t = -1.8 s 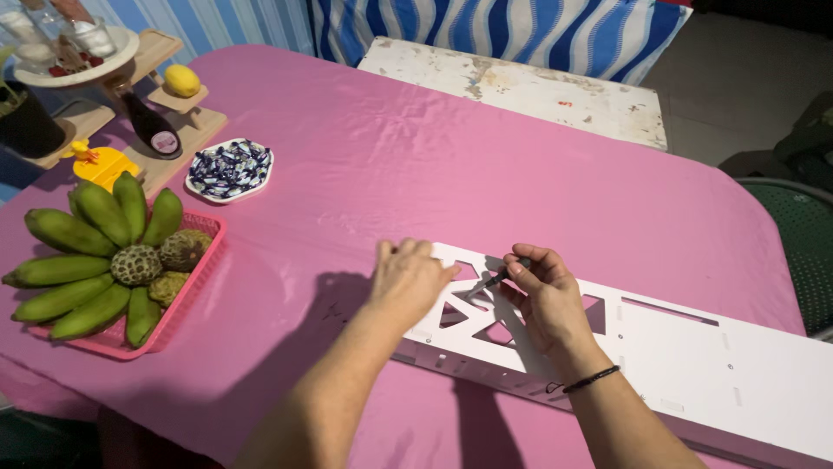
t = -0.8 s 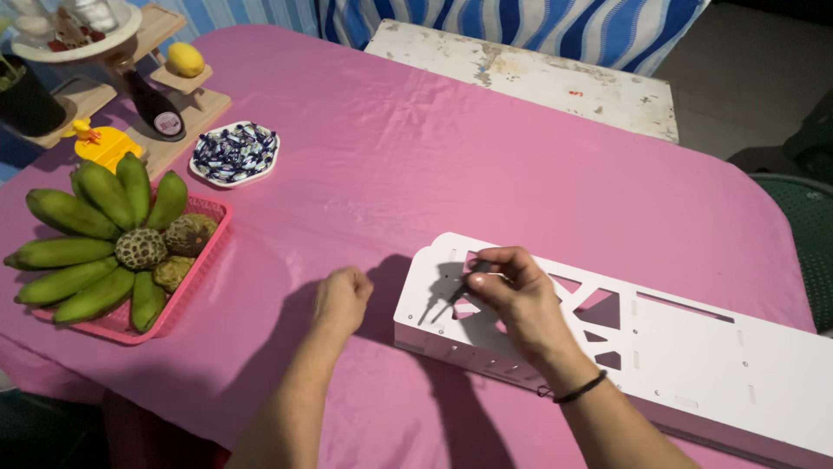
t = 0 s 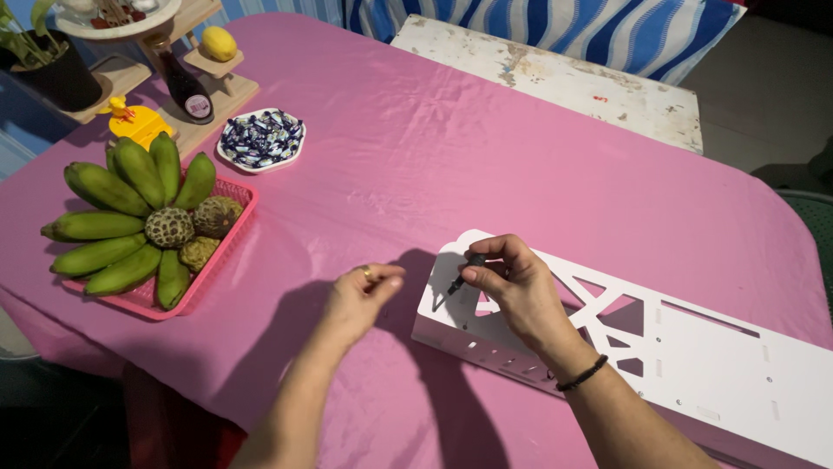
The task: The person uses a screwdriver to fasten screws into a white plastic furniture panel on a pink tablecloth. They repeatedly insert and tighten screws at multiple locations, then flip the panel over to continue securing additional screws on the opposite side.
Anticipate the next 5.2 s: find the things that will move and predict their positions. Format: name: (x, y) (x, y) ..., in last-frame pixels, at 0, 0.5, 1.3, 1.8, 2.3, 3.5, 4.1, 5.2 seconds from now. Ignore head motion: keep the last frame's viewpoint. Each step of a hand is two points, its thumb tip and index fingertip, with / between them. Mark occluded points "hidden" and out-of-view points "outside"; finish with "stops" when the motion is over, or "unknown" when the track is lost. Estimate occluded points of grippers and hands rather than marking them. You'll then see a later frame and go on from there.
small black screwdriver: (465, 275) (442, 280) (440, 278) (446, 279) (451, 268) (452, 270) (476, 250) (470, 254)
left hand: (398, 283)/(401, 274) (423, 306)/(432, 293) (436, 302)/(437, 287) (435, 304)/(438, 291) (434, 303)/(440, 288) (437, 302)/(433, 286) (434, 294)/(433, 284) (401, 253)/(389, 251)
right hand: (467, 270)/(470, 256) (435, 291)/(436, 273) (439, 282)/(429, 263) (441, 289)/(430, 264) (436, 277)/(437, 261) (451, 270)/(448, 238) (480, 241)/(488, 225) (463, 252)/(474, 237)

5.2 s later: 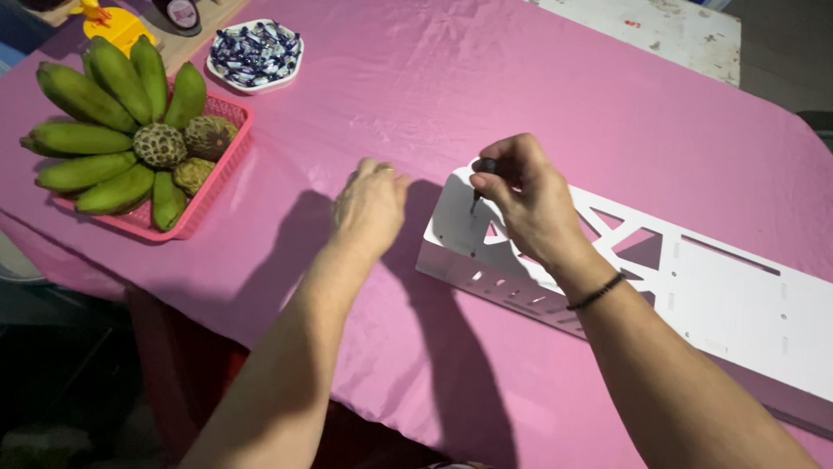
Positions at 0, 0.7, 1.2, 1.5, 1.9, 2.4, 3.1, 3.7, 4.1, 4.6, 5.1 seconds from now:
small black screwdriver: (482, 180) (485, 220) (483, 218) (484, 219) (488, 219) (483, 230) (486, 217) (490, 216) (495, 212) (484, 220) (485, 229)
left hand: (406, 182)/(394, 181) (443, 245)/(471, 206) (448, 262)/(471, 248) (449, 260)/(470, 248) (449, 262)/(472, 250) (464, 262)/(476, 245) (470, 258)/(475, 241) (475, 256)/(475, 239) (466, 253)/(474, 242) (466, 258)/(472, 248) (464, 264)/(470, 244)
right hand: (474, 177)/(487, 161) (483, 218)/(492, 203) (482, 224)/(488, 208) (484, 223)/(490, 207) (487, 225)/(492, 206) (479, 245)/(477, 229) (477, 230)/(488, 208) (485, 217)/(489, 201) (480, 218)/(501, 201) (478, 223)/(478, 204) (483, 243)/(475, 224)

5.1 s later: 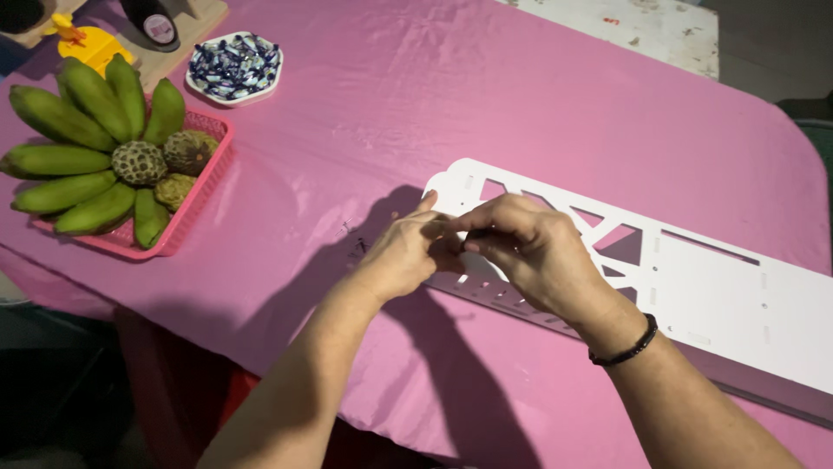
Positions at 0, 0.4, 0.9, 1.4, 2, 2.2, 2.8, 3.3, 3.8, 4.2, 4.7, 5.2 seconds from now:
small black screwdriver: (474, 236) (473, 231) (476, 236) (469, 231) (474, 242) (478, 236) (535, 232) (533, 240) (485, 234) (488, 231) (480, 232) (455, 232)
left hand: (456, 270)/(462, 250) (447, 265)/(456, 242) (444, 267)/(459, 217) (450, 266)/(457, 248) (445, 267)/(457, 248) (450, 270)/(457, 255) (448, 261)/(462, 259) (445, 265)/(456, 249) (452, 276)/(453, 250) (450, 273)/(453, 252) (450, 263)/(454, 244) (452, 255)/(451, 238)
right hand: (473, 251)/(463, 231) (472, 242)/(477, 221) (474, 250)/(466, 228) (465, 247)/(478, 228) (481, 247)/(472, 236) (471, 237)/(477, 224) (566, 225)/(567, 211) (562, 231)/(565, 218) (506, 219)/(507, 208) (509, 217)/(510, 205) (491, 232)/(493, 218) (453, 256)/(472, 229)

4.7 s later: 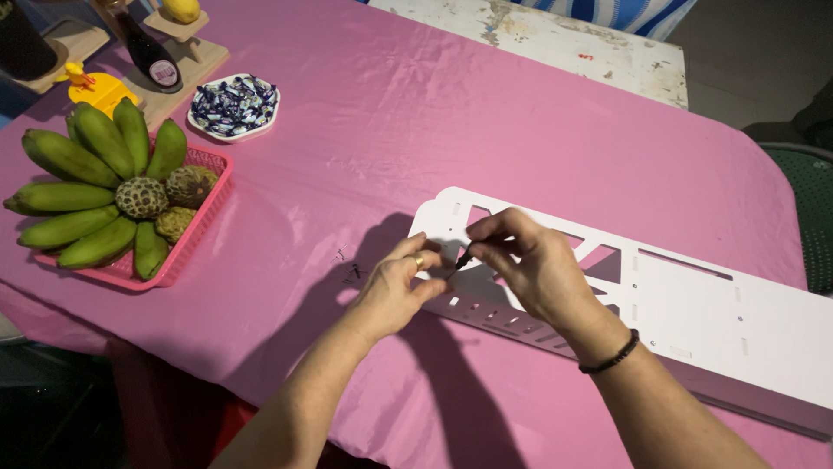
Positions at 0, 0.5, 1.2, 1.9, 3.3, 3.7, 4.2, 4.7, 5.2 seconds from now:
small black screwdriver: (467, 255) (444, 256) (456, 247) (450, 253) (520, 255) (514, 256) (478, 258) (466, 255) (451, 252)
right hand: (478, 255)/(479, 242) (443, 279)/(460, 253) (448, 257)/(449, 231) (452, 263)/(446, 240) (530, 245)/(529, 235) (513, 254)/(529, 234) (476, 254)/(491, 224) (454, 263)/(447, 235) (447, 265)/(438, 249)

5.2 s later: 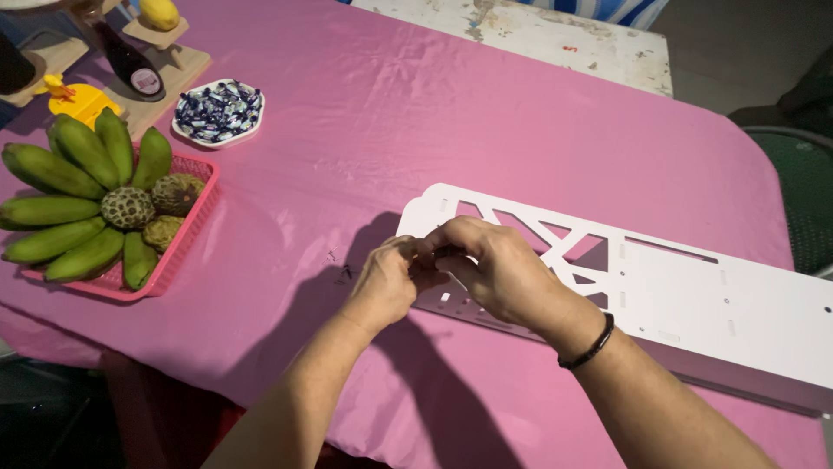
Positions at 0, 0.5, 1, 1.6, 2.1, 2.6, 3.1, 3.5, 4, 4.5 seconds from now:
small black screwdriver: (442, 253) (446, 250) (447, 250) (440, 250) (460, 234) (524, 242) (533, 254) stops
left hand: (442, 275)/(437, 262) (413, 274)/(436, 262) (438, 277)/(439, 265) (421, 273)/(441, 256) (419, 267)/(440, 264) (445, 293)/(445, 284) (454, 280)/(425, 287) (423, 283)/(430, 285) (422, 288)/(430, 278) (440, 285)/(428, 267)
right hand: (439, 266)/(430, 251) (447, 266)/(433, 245) (434, 267)/(437, 243) (439, 263)/(432, 243) (472, 229)/(467, 212) (538, 228)/(536, 214) (549, 238)/(546, 226) (555, 239)/(552, 227) stops

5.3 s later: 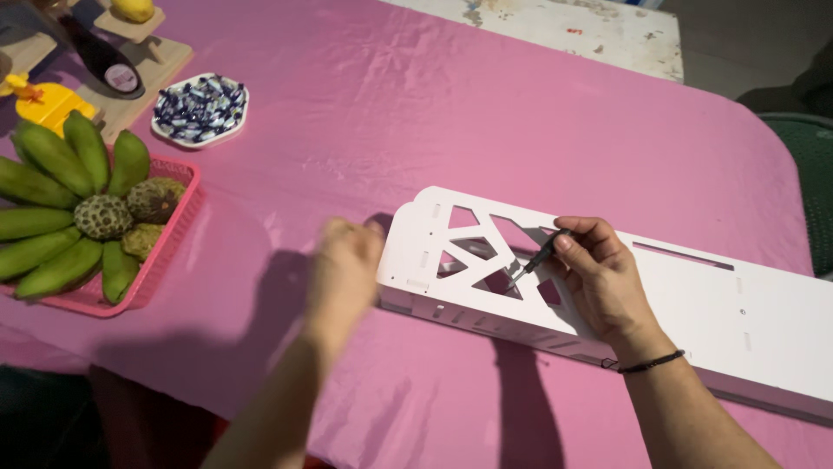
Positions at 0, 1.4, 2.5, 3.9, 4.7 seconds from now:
small black screwdriver: (540, 255) (657, 243) (657, 244) (661, 242) (665, 241)
left hand: (370, 235)/(361, 246) (601, 262)/(606, 248) (613, 264)/(617, 254) (591, 265)/(603, 248) (593, 264)/(609, 244)
right hand: (563, 239)/(560, 229) (672, 234)/(668, 220) (670, 236)/(666, 222) (660, 252)/(656, 237) (660, 247)/(654, 224)

